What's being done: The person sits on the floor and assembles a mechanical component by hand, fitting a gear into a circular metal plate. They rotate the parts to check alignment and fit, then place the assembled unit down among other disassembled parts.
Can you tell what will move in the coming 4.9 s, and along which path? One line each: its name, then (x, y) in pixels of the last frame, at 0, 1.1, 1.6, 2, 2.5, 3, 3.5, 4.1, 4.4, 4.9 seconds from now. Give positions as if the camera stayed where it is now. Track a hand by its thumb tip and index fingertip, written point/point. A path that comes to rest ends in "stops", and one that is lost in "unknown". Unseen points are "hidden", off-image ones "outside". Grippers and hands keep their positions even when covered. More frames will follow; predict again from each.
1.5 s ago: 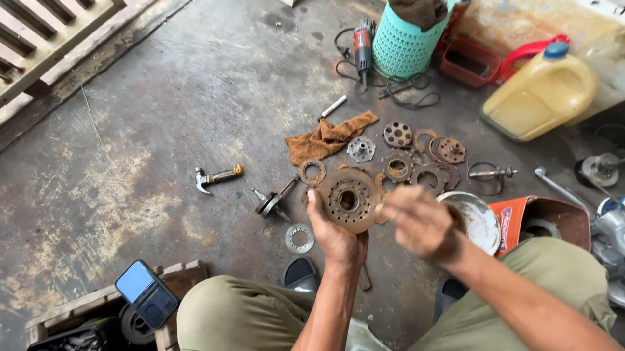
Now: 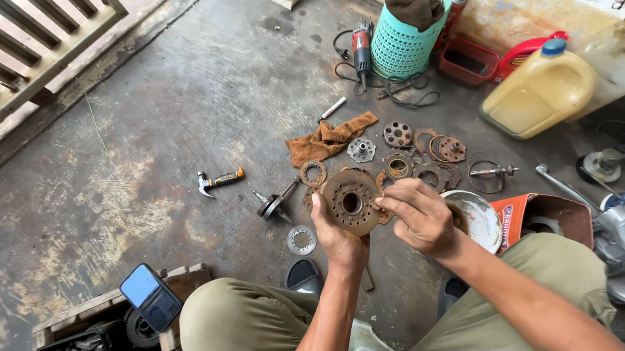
rusty round plate with gear: (351, 202) (352, 203) (351, 200) (353, 200) (363, 205) (358, 196) (353, 196) (374, 189) (385, 187) (392, 185)
left hand: (314, 198)/(333, 182) (309, 190)/(343, 177) (310, 193)/(334, 179) (312, 197)/(343, 172) (320, 199)/(353, 176) (317, 193)/(340, 175) (316, 195)/(334, 173) (405, 209)/(353, 161) (415, 211)/(355, 164) (376, 199)/(378, 185)
right hand: (401, 202)/(379, 203) (394, 216)/(381, 210) (390, 227)/(371, 226) (451, 159)/(447, 156) (430, 177)/(428, 169) (408, 190)/(397, 188) (379, 208)/(384, 188) (404, 172)/(393, 190) (407, 175)/(396, 189) (417, 164)/(402, 177)

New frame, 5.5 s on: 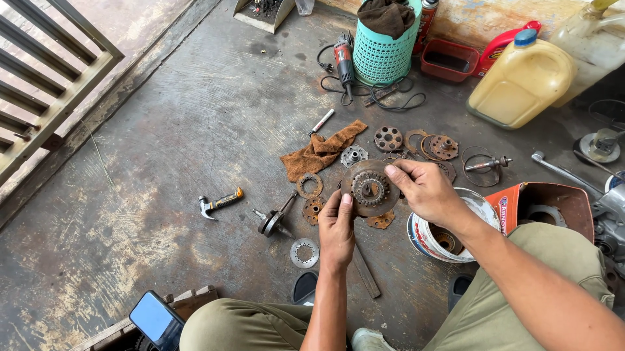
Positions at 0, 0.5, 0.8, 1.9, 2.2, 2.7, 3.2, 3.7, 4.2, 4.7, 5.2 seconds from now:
rusty round plate with gear: (370, 188) (369, 189) (368, 189) (268, 200) (269, 195) (289, 190) (330, 176) (321, 178) (317, 175) (310, 157) (301, 203)
silver perforated hub plate with shaft: (353, 156) (353, 156) (353, 156) (353, 156) (353, 156) (353, 156) (359, 159) (363, 161) (360, 155) (369, 158) (377, 198)
left hand: (346, 197)/(356, 188) (338, 198)/(352, 188) (341, 195)/(355, 190) (236, 199)/(250, 192) (234, 203)/(254, 176) (258, 195)/(270, 165) (299, 172)/(322, 156) (292, 177)/(309, 161) (293, 172)/(306, 159) (274, 157)/(291, 130) (256, 201)/(284, 171)
right hand: (387, 168)/(385, 190) (390, 168)/(388, 193) (389, 169)/(387, 194) (330, 185)/(326, 179) (361, 150)/(354, 146) (384, 139)/(377, 135) (341, 184)/(336, 159) (365, 166)/(368, 153) (366, 159)/(370, 151) (380, 159)/(382, 142) (388, 202)/(386, 183)

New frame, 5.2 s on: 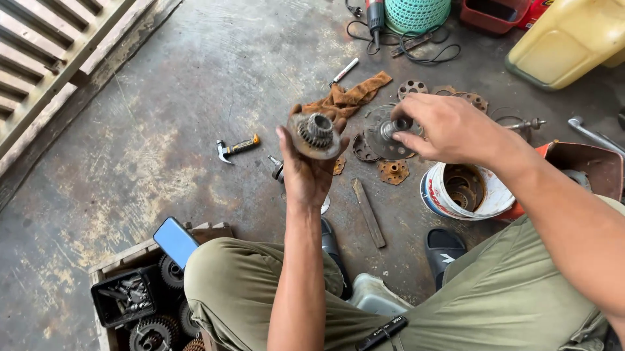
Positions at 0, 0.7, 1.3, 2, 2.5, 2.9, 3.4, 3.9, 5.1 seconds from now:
rusty round plate with gear: (314, 135) (327, 143) (325, 128) (312, 132) (304, 137) (310, 137) (350, 128) (354, 121) (369, 134)
silver perforated hub plate with shaft: (389, 133) (378, 139) (387, 147) (353, 156) (355, 172) (355, 169) (367, 146) (365, 140) (381, 145)
left hand: (271, 126)/(299, 104) (285, 142)/(320, 123) (287, 135)/(333, 116) (291, 137)/(308, 132) (270, 163)/(309, 123) (275, 163)/(316, 127) (310, 130)/(344, 111) (319, 131)/(352, 103) (357, 153)/(356, 103)
right hand: (399, 136)/(400, 119) (391, 141)/(388, 126) (392, 115)/(378, 138) (356, 172)/(344, 131) (355, 184)/(366, 144) (360, 176)/(363, 146) (370, 149)/(364, 121) (365, 138)/(370, 127) (388, 135)/(405, 130)

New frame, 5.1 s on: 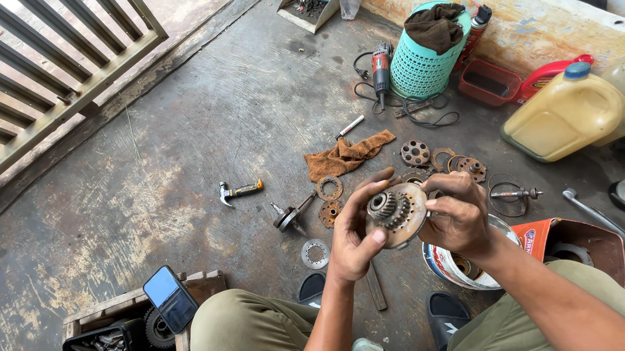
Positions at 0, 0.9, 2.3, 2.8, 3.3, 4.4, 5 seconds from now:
rusty round plate with gear: (394, 212) (380, 193) (390, 197) (386, 192) (372, 198) (369, 206) (390, 189)
silver perforated hub plate with shaft: (406, 224) hidden hidden hidden hidden hidden (358, 199)
left hand: (388, 237)/(385, 181) (395, 208)/(375, 181) (405, 215)/(386, 187) (405, 218)/(369, 173) (322, 193)/(352, 169) (334, 199)/(354, 173) (331, 198)/(344, 166)
right hand: (410, 210)/(430, 209) (421, 176)/(392, 183) (428, 177)/(404, 185) (420, 167)/(385, 185) (389, 191)/(404, 149) (380, 224)/(370, 195) (405, 199)/(398, 166)

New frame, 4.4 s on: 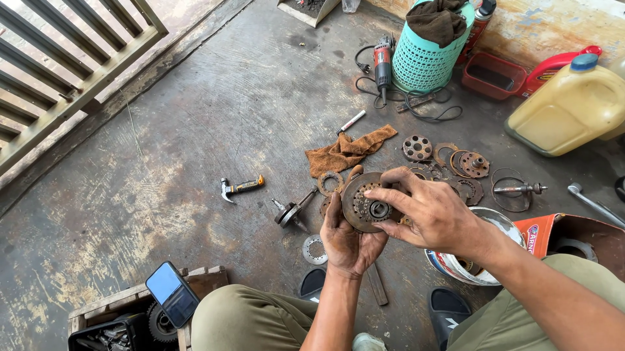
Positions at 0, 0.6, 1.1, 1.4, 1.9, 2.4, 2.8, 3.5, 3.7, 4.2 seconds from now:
rusty round plate with gear: (369, 203) (390, 186) (396, 178) (392, 182) (387, 190) (374, 197) (365, 202) (377, 203) stops
left hand: (333, 196)/(354, 169) (330, 195)/(343, 163) (338, 197)/(338, 165) (342, 198)/(340, 166) (384, 229)/(348, 177) (380, 238)/(340, 170) (319, 208)/(347, 169) (340, 219)/(350, 191) (344, 222)/(349, 196) (346, 224)/(347, 198)
right hand: (380, 221)/(370, 192) (405, 196)/(398, 162) (416, 177)/(401, 157) (411, 182)/(395, 164) (411, 189)/(393, 171) (391, 209)/(385, 176) (375, 220)/(375, 186) (391, 198)/(369, 180) stops

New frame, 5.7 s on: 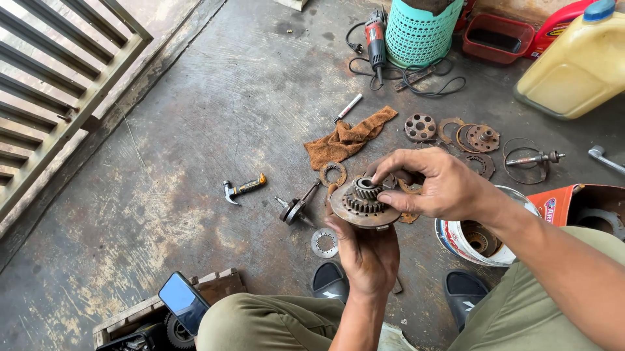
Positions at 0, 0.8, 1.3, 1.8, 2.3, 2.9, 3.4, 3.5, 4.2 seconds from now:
rusty round plate with gear: (365, 202) (363, 207) (362, 207) (363, 206) (361, 206) (361, 194) (331, 185) (335, 187) (341, 187)
left hand: (328, 222)/(336, 183) (349, 236)/(329, 204) (349, 236)/(331, 204) (349, 240)/(330, 206) (347, 239)/(327, 206) (319, 202)/(335, 165) (284, 186)/(319, 161) (286, 184)/(326, 160) (300, 179)/(338, 161)
right hand: (388, 203)/(379, 184) (383, 205)/(375, 192) (383, 206)/(375, 193) (381, 204)/(377, 194) (379, 205)/(375, 195) (382, 198)/(369, 173) (336, 198)/(345, 167) (342, 199)/(347, 167) (349, 198)/(355, 167)

